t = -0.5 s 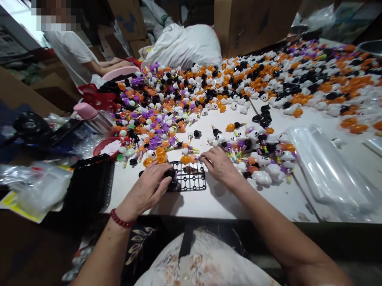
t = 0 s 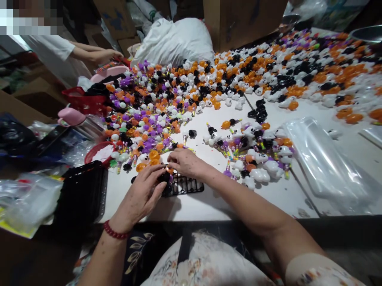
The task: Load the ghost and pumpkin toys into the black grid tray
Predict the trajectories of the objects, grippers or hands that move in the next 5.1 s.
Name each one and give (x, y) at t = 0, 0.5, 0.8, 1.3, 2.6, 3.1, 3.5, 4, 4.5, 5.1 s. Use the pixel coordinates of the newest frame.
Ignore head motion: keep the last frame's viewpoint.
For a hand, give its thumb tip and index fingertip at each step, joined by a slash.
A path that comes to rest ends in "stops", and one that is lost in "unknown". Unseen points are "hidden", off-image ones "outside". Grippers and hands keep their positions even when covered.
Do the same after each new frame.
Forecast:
white ghost toy with black collar: (209, 141) (209, 141) (209, 141) (203, 142) hidden hidden hidden hidden hidden (167, 172)
black round-headed toy: (211, 130) (211, 130) (211, 130) (211, 130) (211, 130) (211, 130) (211, 130) (211, 131) (192, 139) (193, 164)
left hand: (163, 184)/(168, 172) (163, 181)/(164, 166) (162, 179)/(167, 168) (164, 180)/(168, 171) (171, 177)/(173, 163) (172, 177)/(172, 160) (173, 176)/(173, 161) (172, 180)/(172, 163) (168, 176)/(173, 164) (160, 169)/(164, 157)
right hand: (168, 164)/(169, 164) (160, 165)/(162, 169) (197, 151)/(200, 150) (203, 152)/(203, 152) unknown

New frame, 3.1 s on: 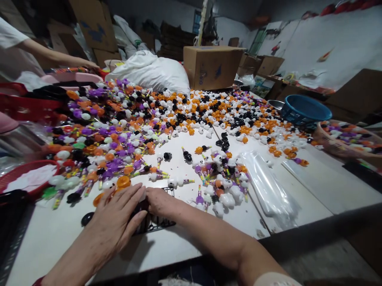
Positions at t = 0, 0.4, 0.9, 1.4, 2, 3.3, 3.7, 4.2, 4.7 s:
black grid tray: (153, 213) (153, 213) (153, 214) (153, 216) (158, 215) (151, 230) (149, 226) (150, 232) (149, 235)
black round-headed toy: (187, 156) (187, 156) (187, 157) (170, 165) (170, 194) (142, 203) hidden hidden hidden
all-white ghost toy: (175, 183) (175, 183) (175, 183) (175, 183) (175, 183) (175, 183) (175, 183) (152, 185) (145, 190)
left hand: (143, 211)/(147, 190) (145, 210)/(146, 191) (143, 215)/(145, 194) (140, 212)/(146, 194) (131, 204)/(138, 187) (138, 215)/(144, 196) (138, 215)/(145, 199) (140, 216)/(145, 197) (140, 216)/(143, 193)

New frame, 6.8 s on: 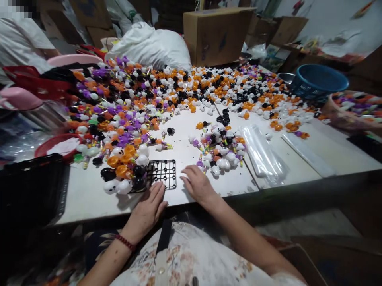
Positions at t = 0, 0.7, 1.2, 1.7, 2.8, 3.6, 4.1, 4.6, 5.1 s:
black grid tray: (155, 176) (155, 171) (153, 172) (153, 173) (152, 167) (150, 173) (156, 174) (157, 167) (156, 168)
white ghost toy with purple collar: (193, 141) (182, 158) (160, 175) (162, 169) (149, 179) (151, 175) stops
white ghost toy with purple collar: hidden hidden hidden hidden hidden (176, 151) (151, 168) hidden hidden
left hand: (164, 202)/(166, 186) (162, 191)/(160, 182) (160, 193)/(157, 185) (158, 194)/(156, 185) (156, 192)/(156, 186) (143, 200)/(144, 193) (149, 182)/(149, 160) (151, 177)/(154, 159) (153, 177)/(152, 162)
right hand: (182, 176)/(179, 171) (186, 164)/(185, 164) (158, 184)/(161, 181) (154, 183)/(158, 179) (154, 184)/(153, 181) (185, 151)/(186, 150) (156, 164)/(153, 167) (154, 162)/(153, 166) (203, 170)/(204, 165)

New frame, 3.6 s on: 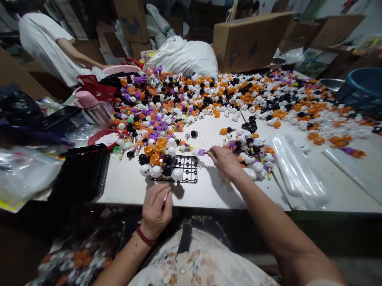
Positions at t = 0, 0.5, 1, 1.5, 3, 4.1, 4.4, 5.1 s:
black grid tray: (178, 169) (182, 171) (183, 164) (182, 165) (182, 162) (184, 164) (182, 165) (185, 167)
white ghost toy with purple collar: (199, 152) (177, 164) hidden hidden hidden hidden hidden hidden
white ghost toy: hidden hidden hidden (225, 163) (179, 158) hidden hidden (182, 160)
white ghost toy with orange collar: hidden hidden hidden hidden hidden hidden (230, 157) (184, 158)
left hand: (169, 193)/(172, 186) (176, 177)/(180, 156) (178, 172)/(184, 156) (180, 173)/(181, 158) (180, 172)/(181, 160) (183, 169)/(185, 154) (181, 170)/(183, 157) (175, 166)/(182, 158)
right hand: (210, 153)/(210, 152) (183, 161)/(180, 163) (182, 159)/(180, 162) (226, 174)/(227, 169) (182, 169)/(178, 167) (222, 156)/(229, 152) (223, 162)/(226, 162) (187, 155)/(185, 156)

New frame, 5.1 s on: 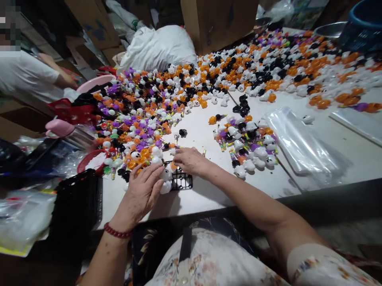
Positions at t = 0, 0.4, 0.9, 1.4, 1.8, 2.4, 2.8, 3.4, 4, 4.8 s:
white ghost toy with orange collar: (173, 166) (164, 162) hidden hidden hidden hidden hidden hidden hidden hidden
white ghost toy with black collar: hidden (200, 163) (200, 163) (180, 149) (168, 157) (170, 161) hidden hidden (167, 164) (167, 164)
white ghost toy with black collar: hidden hidden hidden hidden hidden hidden hidden (204, 153) (171, 153) hidden
left hand: (160, 181)/(166, 169) (162, 180)/(167, 167) (164, 178)/(166, 168) (163, 179)/(166, 168) (163, 178)/(166, 167) (171, 170)/(173, 156) (169, 175)/(170, 159) (167, 174)/(169, 160) (165, 172)/(170, 160) (164, 170)/(169, 156)
right hand: (175, 162)/(175, 163) (162, 160)/(162, 162) (205, 156)/(197, 155) (178, 162)/(178, 157) (172, 167)/(171, 161) (176, 172)/(171, 170) (217, 162)/(210, 159) (211, 159)/(210, 158) (171, 157)/(171, 155) (203, 153)/(196, 152)

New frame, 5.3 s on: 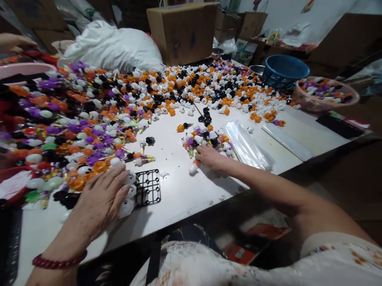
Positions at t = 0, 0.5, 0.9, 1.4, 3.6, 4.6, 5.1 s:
white ghost toy with orange collar: (193, 168) (155, 157) (146, 159) (132, 165) stops
white ghost toy with black collar: hidden hidden hidden hidden hidden (184, 180) (150, 194)
left hand: (126, 188)/(131, 173) (126, 189)/(130, 174) (127, 189)/(130, 174) (127, 190)/(130, 174) (179, 209)/(183, 200) (149, 225)/(147, 212) (148, 222)/(147, 211)
right hand: (199, 160)/(198, 161) (158, 172)/(158, 171) (139, 172)/(139, 171) (137, 175)/(133, 173) (198, 225)/(202, 232) (176, 189)/(178, 186) (144, 206)/(148, 205)

